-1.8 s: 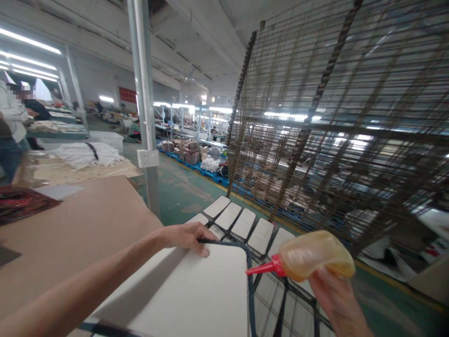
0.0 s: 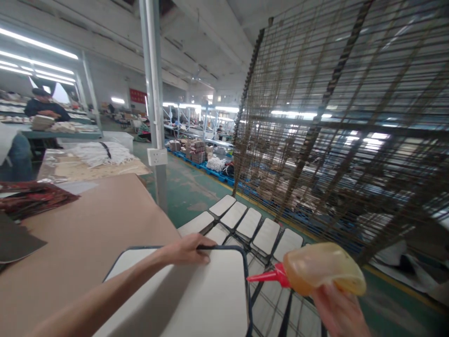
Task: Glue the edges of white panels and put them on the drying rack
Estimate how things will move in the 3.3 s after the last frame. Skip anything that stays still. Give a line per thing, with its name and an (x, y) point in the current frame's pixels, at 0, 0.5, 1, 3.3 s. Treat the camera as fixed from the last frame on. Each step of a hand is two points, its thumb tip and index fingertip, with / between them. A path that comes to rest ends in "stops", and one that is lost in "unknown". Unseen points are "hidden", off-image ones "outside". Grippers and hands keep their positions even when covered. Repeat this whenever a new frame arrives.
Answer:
glue squeeze bottle with red nozzle: (319, 269) (298, 264) (298, 262) (318, 272)
large white panel with dark trim: (184, 298) (176, 308) (178, 307) (193, 286)
left hand: (213, 266)/(218, 260) (200, 269)/(204, 267) (199, 264)/(206, 264) (203, 246)/(211, 242)
right hand: (325, 275)/(324, 252) (302, 269)/(304, 259) (300, 264)/(303, 248) (316, 276)/(333, 262)

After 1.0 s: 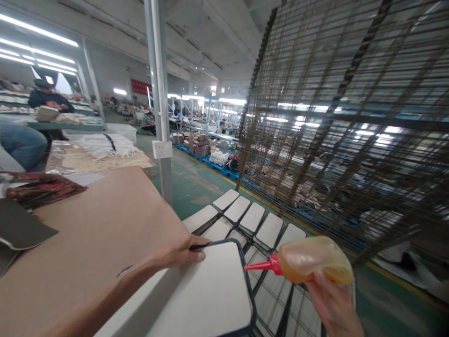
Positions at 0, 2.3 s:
glue squeeze bottle with red nozzle: (310, 261) (329, 271)
large white panel with dark trim: (188, 300) (202, 280)
left hand: (208, 259)/(214, 258) (212, 241)/(219, 237)
right hand: (314, 263)/(315, 246) (328, 275)/(346, 261)

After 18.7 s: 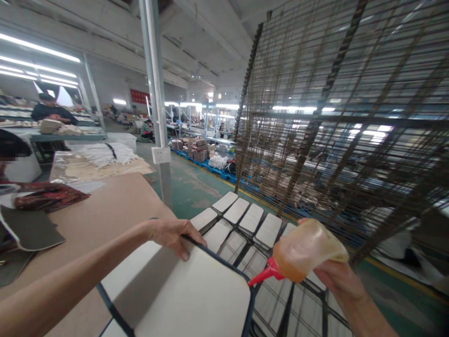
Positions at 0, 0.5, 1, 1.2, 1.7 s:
glue squeeze bottle with red nozzle: (304, 251) (295, 246) (310, 249) (310, 244) (309, 248)
left hand: (191, 273)/(207, 259) (189, 274)/(207, 260) (190, 263)/(206, 253) (191, 258)/(205, 250) (188, 253)/(203, 247)
right hand: (307, 256)/(305, 223) (300, 253)/(295, 218) (311, 250)/(308, 222) (314, 247)/(313, 221) (316, 252)/(314, 234)

